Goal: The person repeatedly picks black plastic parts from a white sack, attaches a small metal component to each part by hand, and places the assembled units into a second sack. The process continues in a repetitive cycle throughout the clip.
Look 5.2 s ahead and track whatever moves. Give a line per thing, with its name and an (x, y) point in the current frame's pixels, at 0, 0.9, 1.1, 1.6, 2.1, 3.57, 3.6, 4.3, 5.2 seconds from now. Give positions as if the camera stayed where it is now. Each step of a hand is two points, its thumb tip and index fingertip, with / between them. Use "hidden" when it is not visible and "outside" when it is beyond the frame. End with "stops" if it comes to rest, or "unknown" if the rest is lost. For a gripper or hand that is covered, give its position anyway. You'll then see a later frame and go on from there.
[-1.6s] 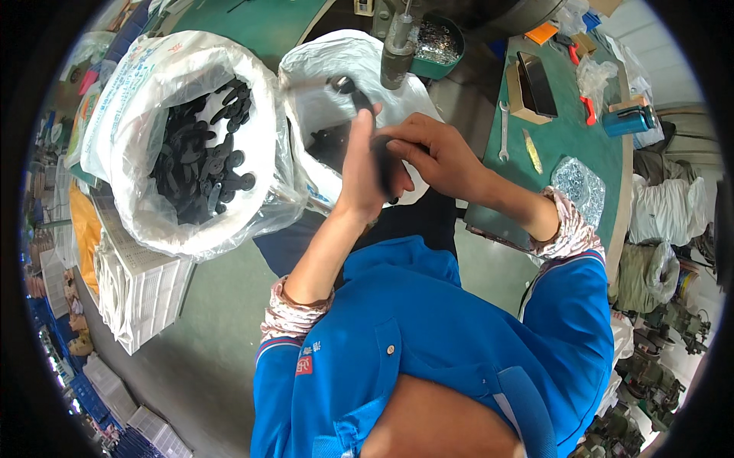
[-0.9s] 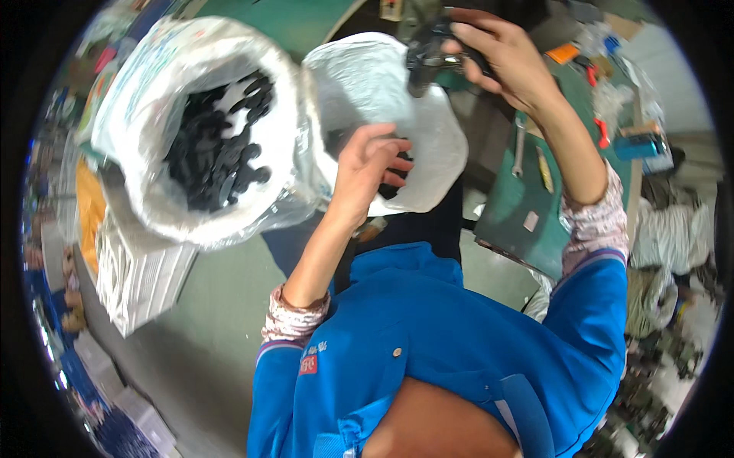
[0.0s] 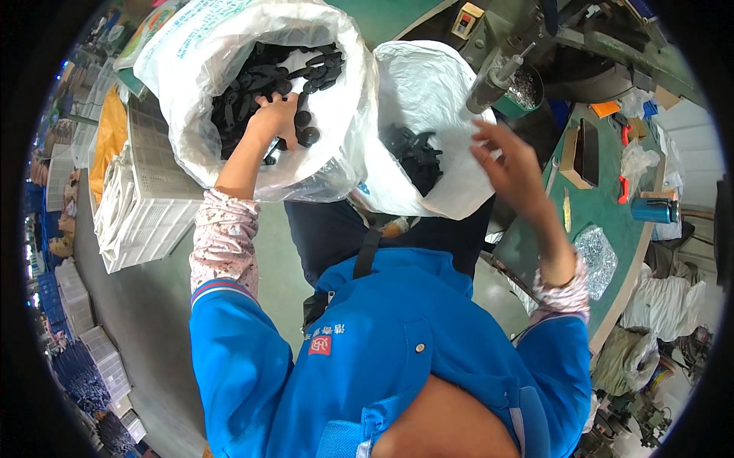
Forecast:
bunch of black plastic parts: hidden hidden hidden (261, 97) (288, 95) (402, 98) (397, 89) (411, 102) (400, 112)
black plastic hinged arm: hidden hidden hidden hidden hidden (500, 123) (500, 129) (517, 47) hidden
left hand: (288, 148)/(292, 95) (283, 150)/(297, 127) (286, 152)/(299, 131) (265, 84)/(260, 72) (309, 99)/(309, 97) (434, 115)/(443, 99) (428, 109)/(438, 92) (434, 104)/(442, 106) (425, 112)/(435, 115)
right hand: (475, 150)/(476, 123) (426, 206)/(422, 188) (426, 206)/(423, 190) (424, 207)/(420, 192) (359, 185)/(365, 171) (520, 138)/(510, 117) (523, 140)/(512, 119) (532, 37)/(521, 42) (528, 142)/(521, 138)

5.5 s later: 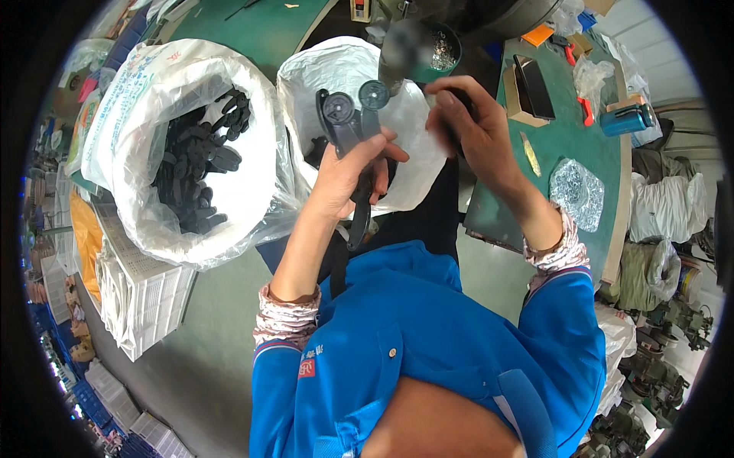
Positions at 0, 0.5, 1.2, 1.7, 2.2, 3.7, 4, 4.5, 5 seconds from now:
bunch of black plastic parts: (352, 132) (355, 132) (328, 122) (366, 131) (347, 130) hidden hidden hidden hidden
black plastic hinged arm: (456, 112) (416, 60) (379, 27) (379, 27) hidden hidden hidden hidden hidden
black plastic hinged arm: hidden hidden (372, 203) (403, 107) (417, 23) hidden hidden hidden hidden
black plastic hinged arm: hidden hidden hidden hidden hidden (409, 14) (405, 6) (401, 26) (360, 84)
left hand: (381, 136)/(390, 137) (392, 143)/(399, 135) (359, 114)/(362, 103) (403, 148)/(399, 161) (368, 131)/(381, 125) (406, 168)/(397, 136) (390, 165)/(388, 143) (337, 155)/(333, 135) (214, 153)/(196, 161)
right hand: (445, 99)/(427, 95) (430, 58)/(413, 38) (365, 186)/(362, 154) (414, 115)/(392, 94) outside outside outside (441, 38)/(430, 37) (404, 89)/(396, 56)

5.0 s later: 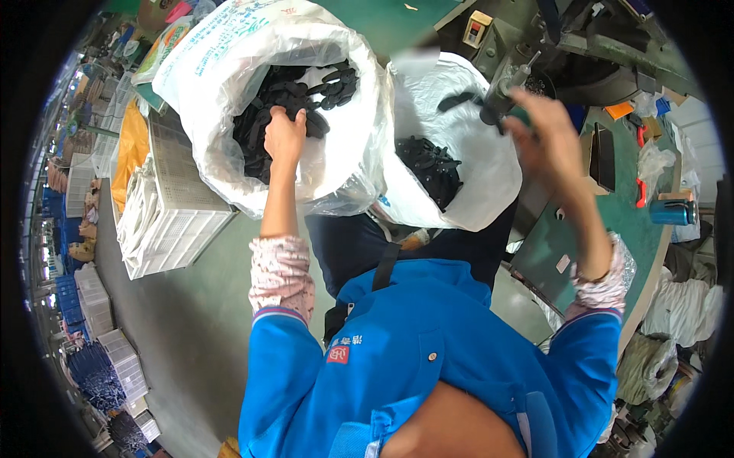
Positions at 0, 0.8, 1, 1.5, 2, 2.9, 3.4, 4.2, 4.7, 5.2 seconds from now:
black plastic hinged arm: hidden (471, 122) (503, 105) (510, 103) (530, 68) hidden hidden hidden hidden hidden
bunch of black plastic parts: hidden hidden hidden hidden hidden (346, 88) (334, 106) (380, 162) (434, 164) (458, 161)
left hand: (303, 113)/(281, 114) (470, 125)/(470, 107) (504, 105)/(509, 93) (501, 106)/(504, 89) (521, 48)/(524, 49) (350, 106)/(348, 67) (333, 122)/(330, 98) (405, 176)/(404, 152) (456, 185)/(464, 170) (481, 158)/(481, 145)
right hand: (511, 123)/(515, 92) (479, 147)/(480, 154) (512, 132)/(511, 146) (528, 130)/(522, 138) (548, 79)/(532, 89) (481, 159)/(482, 141) (466, 202)/(463, 193) (428, 169)/(402, 159) (510, 140)/(508, 119) (499, 147)/(504, 130)

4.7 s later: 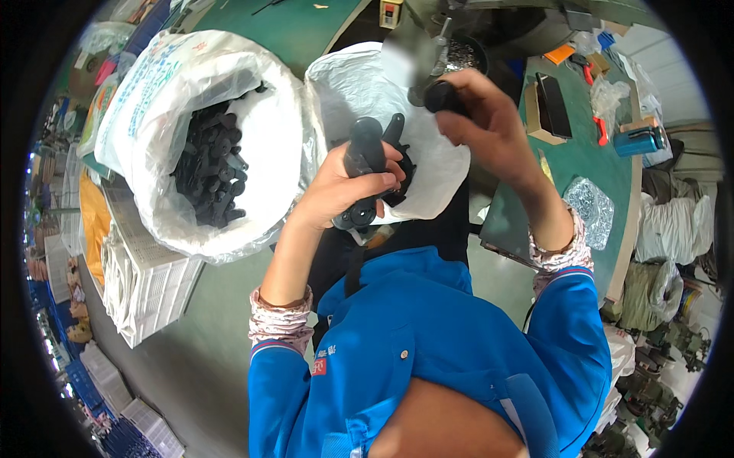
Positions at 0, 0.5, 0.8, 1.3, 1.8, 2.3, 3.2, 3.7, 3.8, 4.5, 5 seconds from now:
bunch of black plastic parts: (366, 166) (390, 156) (394, 161) (378, 161) (373, 148) (396, 162) (373, 132) (386, 154) (383, 154) (385, 133) (377, 120)
black plastic hinged arm: (444, 100) (444, 113) (461, 129) (458, 44) (410, 36) (410, 36) hidden hidden hidden hidden hidden
black plastic hinged arm: hidden hidden hidden hidden hidden hidden hidden (409, 151) (411, 151) (415, 162) (438, 32)
left hand: (393, 182)/(400, 162) (412, 146)/(410, 132) (409, 153)/(414, 142) (369, 118)/(387, 122) (366, 114)/(371, 109) (413, 134)/(411, 130) (361, 110)/(378, 107) (379, 124)/(393, 126) (376, 125)/(393, 127) (378, 118)/(392, 114) (373, 123)/(377, 123)
right hand: (437, 120)/(431, 99) (429, 129)/(431, 109) (465, 124)/(433, 87) (472, 42)/(457, 21) (449, 98)/(434, 74) (418, 156)/(416, 128) (552, 303)/(547, 303) (447, 180)/(435, 164) (434, 165)/(416, 155) (427, 168)/(410, 143) (453, 17)/(442, 20)

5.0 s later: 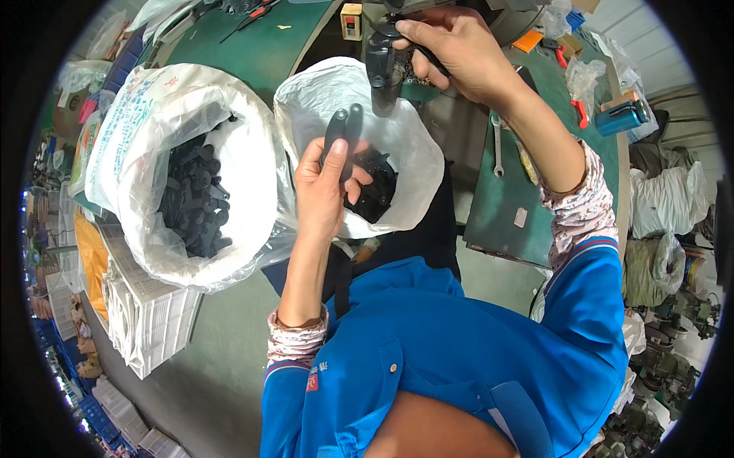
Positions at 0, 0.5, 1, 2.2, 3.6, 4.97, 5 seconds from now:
black plastic hinged arm: (392, 40) (371, 50) (371, 50) hidden hidden hidden hidden
black plastic hinged arm: hidden (372, 155) (369, 153) (421, 48) hidden hidden hidden
left hand: (338, 142)/(344, 140) (373, 163)/(362, 153) (360, 152)/(364, 131) (249, 174)/(245, 162) (173, 188)/(148, 167) (219, 171)/(204, 137) (219, 168)/(203, 135)
right hand: (402, 23)/(394, 28) (391, 161)/(386, 140) (386, 157)/(379, 147) (447, 48)/(432, 49) (381, 244)/(374, 234) (368, 249)/(358, 243) (368, 250)/(359, 243)

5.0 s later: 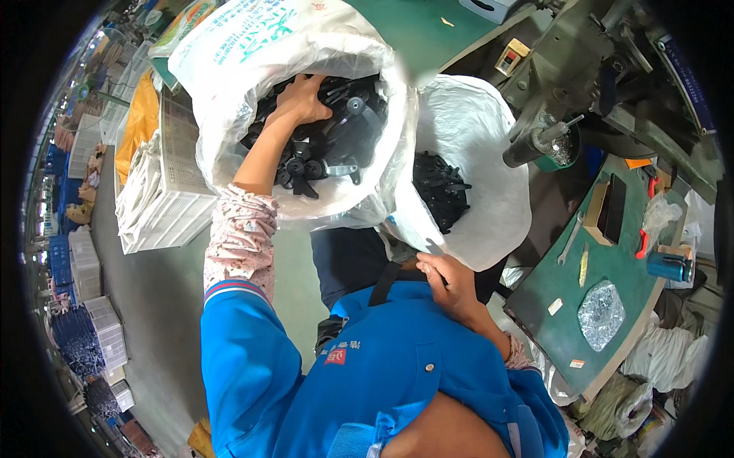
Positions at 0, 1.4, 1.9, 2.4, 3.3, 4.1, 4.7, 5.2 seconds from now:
bunch of black plastic parts: hidden (290, 99) (288, 121) (297, 130) (381, 118) (438, 141) (446, 167) (457, 199)
black plastic hinged arm: hidden hidden hidden (395, 124) (471, 184) (563, 152) (564, 105) (548, 95)
black plastic arm with round end: hidden hidden hidden hidden hidden hidden (478, 119) (514, 152)
left hand: (324, 112)/(324, 72) (298, 105)/(274, 88) (278, 110)/(272, 102) (271, 117)/(292, 107) (369, 118)/(375, 108) (419, 143)/(438, 133) (416, 168)/(455, 155) (442, 200)/(462, 178)
right hand: (429, 267)/(423, 256) (402, 165)/(398, 152) (368, 117)/(372, 109) (397, 131)/(388, 124) (481, 179)/(464, 173) (577, 163)/(576, 138) (580, 114)/(568, 101) (525, 160)/(512, 148)

